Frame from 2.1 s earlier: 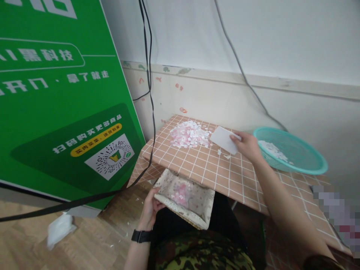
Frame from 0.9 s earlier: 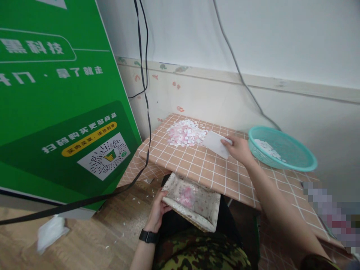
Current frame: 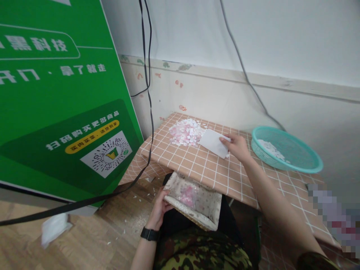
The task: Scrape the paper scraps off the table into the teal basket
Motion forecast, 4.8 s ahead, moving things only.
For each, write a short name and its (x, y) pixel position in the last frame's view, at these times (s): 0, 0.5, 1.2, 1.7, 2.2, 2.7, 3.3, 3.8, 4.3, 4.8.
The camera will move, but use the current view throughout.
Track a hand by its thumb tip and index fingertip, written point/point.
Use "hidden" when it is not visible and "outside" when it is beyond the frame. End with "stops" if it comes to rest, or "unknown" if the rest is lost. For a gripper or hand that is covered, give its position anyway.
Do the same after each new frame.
white plastic scraper card: (214, 143) (212, 143) (208, 141) (206, 142) (211, 147) (210, 146) (206, 144) (211, 144) (210, 150) (201, 142)
left hand: (169, 191)/(171, 188) (168, 191)/(170, 187) (168, 191)/(170, 187) (169, 191)/(171, 187) (169, 191)/(170, 187) (169, 191)/(171, 188) (169, 191)/(171, 188) (168, 191)/(170, 188) (165, 189)/(168, 186) (160, 188)/(163, 186)
right hand: (220, 139)/(220, 139) (220, 139)/(219, 139) (217, 137)/(216, 137) (213, 137)/(213, 137) (217, 141)/(217, 142) (218, 141)/(216, 142) (212, 138)/(211, 139) (217, 139)/(218, 140) (217, 144)/(216, 145) (208, 140)/(206, 140)

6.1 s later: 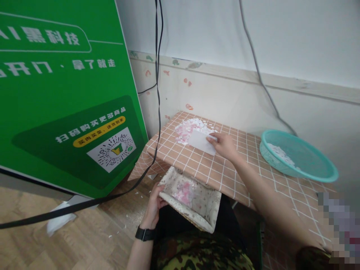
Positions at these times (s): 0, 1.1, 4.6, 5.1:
white plastic scraper card: (202, 143) (208, 138) (202, 161) (210, 148)
fabric-lined rectangular basket: (189, 197) (191, 200) hidden (179, 191)
right hand: (210, 137)/(208, 137) (213, 133)/(210, 133) (209, 154)/(213, 159) (217, 144)/(220, 149)

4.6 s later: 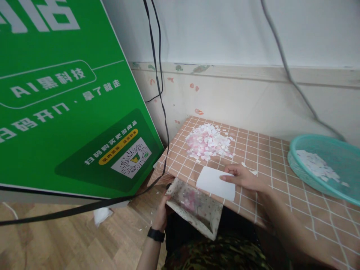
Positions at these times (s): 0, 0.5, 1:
white plastic scraper card: (216, 183) (224, 165) (217, 165)
right hand: (224, 176)/(228, 179) (232, 162)/(237, 166) (225, 161)/(226, 163)

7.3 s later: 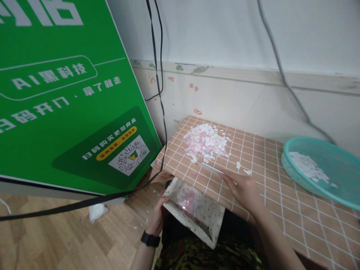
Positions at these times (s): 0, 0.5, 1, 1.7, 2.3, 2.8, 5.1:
white plastic scraper card: (214, 170) (209, 189) (203, 184) (226, 161) (235, 166) (231, 170) (241, 176)
right hand: (224, 177)/(220, 173) (223, 197)/(216, 191) (216, 193)/(208, 186) (235, 164)/(231, 160) (246, 165)/(243, 163) (243, 170)/(239, 167) (252, 174)/(250, 171)

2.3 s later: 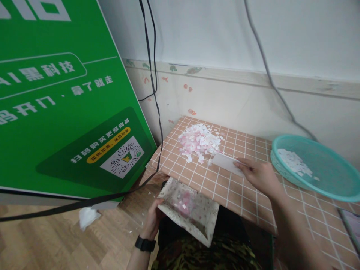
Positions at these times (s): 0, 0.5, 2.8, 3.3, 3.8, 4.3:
white plastic scraper card: (228, 164) (225, 168) (234, 174) (232, 174) (225, 170) (226, 171)
right hand: (239, 163)/(236, 161) (236, 167)/(232, 165) (244, 171)/(242, 168) (242, 174)/(241, 169) (233, 170)/(231, 166) (234, 169)/(232, 165)

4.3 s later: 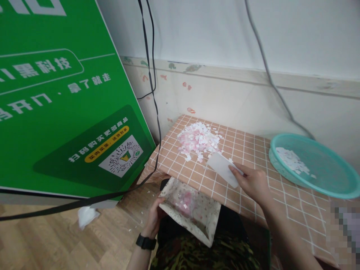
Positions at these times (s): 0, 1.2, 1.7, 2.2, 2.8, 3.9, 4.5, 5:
white plastic scraper card: (225, 170) (217, 166) (213, 167) (214, 165) (211, 179) (217, 159) (215, 161) (212, 162)
right hand: (233, 168)/(232, 164) (228, 172)/(224, 167) (224, 170)/(219, 167) (225, 168)/(220, 165) (226, 192)/(218, 183) (226, 162)/(223, 158) (226, 163)/(222, 160) (224, 163)/(219, 160)

